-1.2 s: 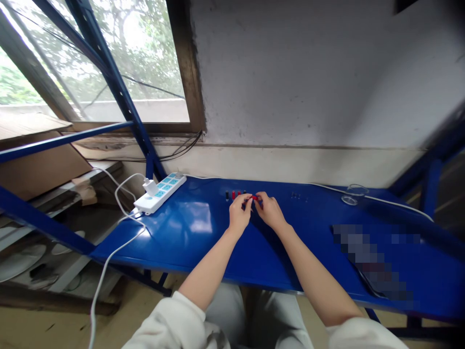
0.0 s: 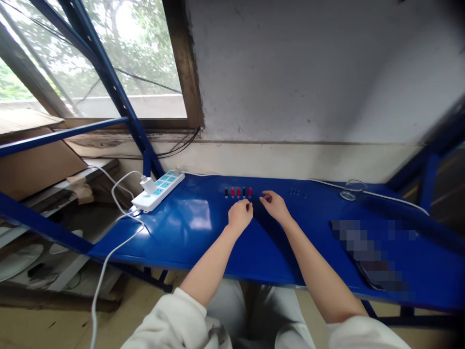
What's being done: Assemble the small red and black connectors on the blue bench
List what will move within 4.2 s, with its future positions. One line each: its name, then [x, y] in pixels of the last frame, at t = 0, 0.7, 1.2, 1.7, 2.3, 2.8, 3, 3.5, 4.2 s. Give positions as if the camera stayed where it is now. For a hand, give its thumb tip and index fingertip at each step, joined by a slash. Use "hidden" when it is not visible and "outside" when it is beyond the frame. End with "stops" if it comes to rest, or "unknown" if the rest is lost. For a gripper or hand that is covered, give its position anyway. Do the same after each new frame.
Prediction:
left hand: [250, 205]/[251, 209] [251, 203]/[252, 208] [251, 203]/[252, 208] [250, 203]/[251, 208] [253, 200]/[251, 183] [251, 193]/[253, 190] [251, 195]/[253, 192] [248, 193]/[249, 200] [249, 194]/[249, 197]
right hand: [261, 198]/[262, 193] [261, 200]/[258, 198] [261, 201]/[258, 199] [261, 201]/[258, 199] [264, 200]/[260, 198] [264, 196]/[262, 198] [265, 192]/[262, 202] [260, 194]/[259, 204] [257, 199]/[257, 200]

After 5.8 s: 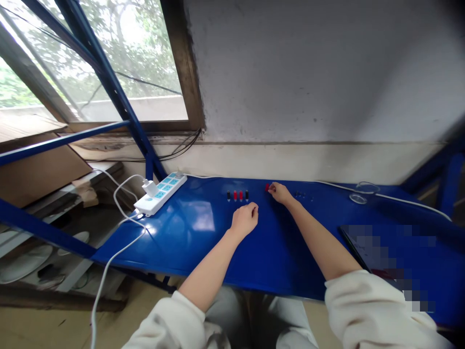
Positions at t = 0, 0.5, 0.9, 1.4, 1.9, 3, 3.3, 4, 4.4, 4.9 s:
black connector: [247, 196] [249, 197] [251, 198] [253, 199] [259, 199] [257, 199] [255, 201] [257, 200] [251, 199] [257, 201]
left hand: [256, 210]/[259, 210] [253, 208]/[249, 191] [252, 206]/[245, 186] [249, 200]/[252, 195] [253, 199]/[253, 196] [251, 197]/[251, 198] [249, 197]/[250, 203] [251, 197]/[252, 200] [245, 194]/[248, 205] [254, 198]/[254, 202]
right hand: [270, 191]/[269, 190] [271, 194]/[271, 191] [267, 199]/[265, 198] [265, 200]/[264, 202] [267, 193]/[266, 206] [265, 197]/[263, 197] [265, 197]/[263, 199] [267, 195]/[266, 207] [267, 195]/[267, 207] [263, 198]/[260, 198]

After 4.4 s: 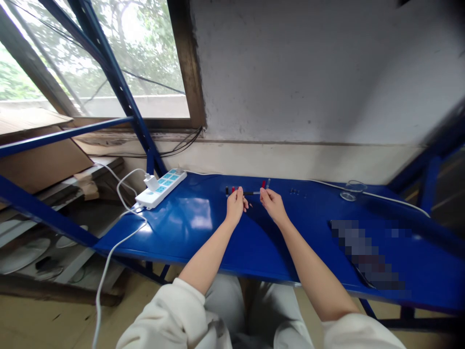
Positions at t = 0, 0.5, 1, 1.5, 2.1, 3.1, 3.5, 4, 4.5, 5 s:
black connector: [248, 193] [254, 195] [250, 200] [253, 197] [262, 186] stops
red connector: [239, 191] [239, 191] [239, 191] [239, 191] [239, 191] [239, 191] [239, 191] [238, 191] [253, 195] [243, 191]
clear connector cap: [256, 193] [254, 192] [252, 191] hidden hidden hidden [270, 185] stops
left hand: [242, 188]/[245, 200] [251, 192]/[251, 196] [249, 192]/[250, 197] [251, 194]/[254, 195] [256, 201]/[257, 208] [256, 201]/[256, 206] [244, 198]/[238, 184] [241, 195]/[240, 186] [251, 194]/[252, 193] [239, 187]/[242, 195]
right hand: [263, 190]/[263, 201] [259, 192]/[256, 193] [253, 201]/[252, 203] [253, 204]/[258, 206] [263, 190]/[265, 192] [267, 191]/[268, 192] [266, 193]/[271, 192] [255, 202]/[256, 208] [262, 191]/[260, 204] [269, 188]/[264, 199]

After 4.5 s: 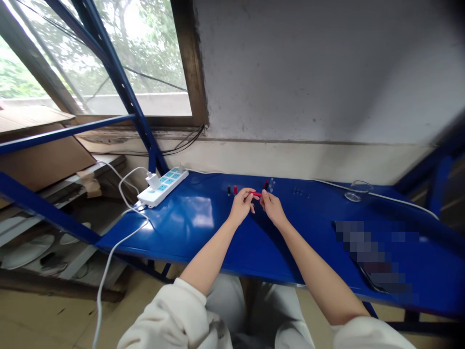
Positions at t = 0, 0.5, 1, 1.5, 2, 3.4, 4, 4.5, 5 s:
red connector: [256, 194] [246, 190] [253, 199] [256, 198] [265, 193] [267, 190] stops
red connector: [235, 190] [235, 190] [235, 190] [235, 190] [235, 190] [235, 190] [246, 192] [256, 193] [254, 194]
clear connector cap: hidden [261, 189] [255, 190] [260, 193] [271, 189] stops
left hand: [254, 194]/[255, 192] [241, 186]/[244, 194] [254, 193]/[253, 194] [255, 194]/[255, 196] [249, 191]/[253, 194] [251, 198]/[252, 195] [239, 195]/[236, 183] [252, 192]/[252, 191] [249, 189]/[250, 198]
right hand: [265, 191]/[262, 203] [272, 188]/[266, 199] [254, 200]/[253, 201] [254, 202]/[253, 205] [262, 196]/[264, 199] [268, 193]/[272, 195] [267, 196]/[267, 201] [266, 190]/[263, 201] [262, 193]/[261, 201]

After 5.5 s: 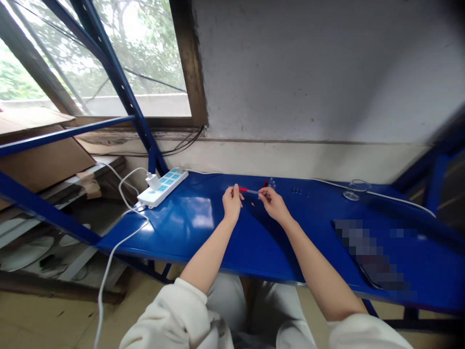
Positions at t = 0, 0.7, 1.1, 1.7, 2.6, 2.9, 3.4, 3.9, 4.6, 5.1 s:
red connector: [243, 190] [252, 200] [255, 197] [267, 193] stops
black connector: [229, 190] [229, 190] [229, 190] [229, 190] [228, 190] [230, 189] [250, 193] [251, 193] [248, 194] [255, 192]
clear connector cap: [254, 192] [254, 190] [262, 190] [272, 191] stops
left hand: [237, 186]/[240, 194] [252, 192]/[253, 196] [252, 193]/[256, 192] [252, 195]/[256, 196] [236, 191]/[227, 188] [236, 186]/[235, 189] [252, 194]/[255, 190] [248, 189]/[249, 189] [245, 187]/[242, 200] [253, 191]/[253, 191]
right hand: [260, 195]/[260, 193] [255, 199]/[254, 200] [254, 202]/[256, 203] [266, 197]/[268, 200] [270, 200]/[275, 200] [263, 196]/[267, 205] [259, 192]/[258, 202] [258, 193]/[256, 199] [256, 193]/[255, 201] [263, 190]/[260, 200]

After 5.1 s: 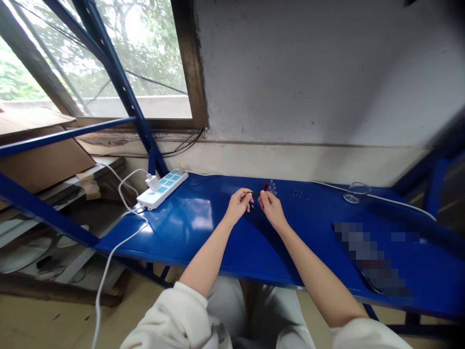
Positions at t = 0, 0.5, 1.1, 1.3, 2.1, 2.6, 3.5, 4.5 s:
black connector: [256, 194] [251, 196] [245, 192] [246, 193] [263, 201] [256, 199] [240, 195] [256, 198]
left hand: [253, 194]/[253, 194] [246, 190]/[246, 202] [247, 189]/[247, 192] [252, 194]/[251, 195] [269, 206]/[264, 203] [263, 203]/[265, 202] [246, 194]/[245, 193] [255, 203]/[258, 191]
right hand: [264, 192]/[261, 202] [259, 196]/[257, 205] [256, 204]/[255, 205] [268, 209]/[268, 209] [274, 207]/[276, 208] [272, 208]/[273, 209] [258, 206]/[261, 208] [262, 203]/[264, 204]

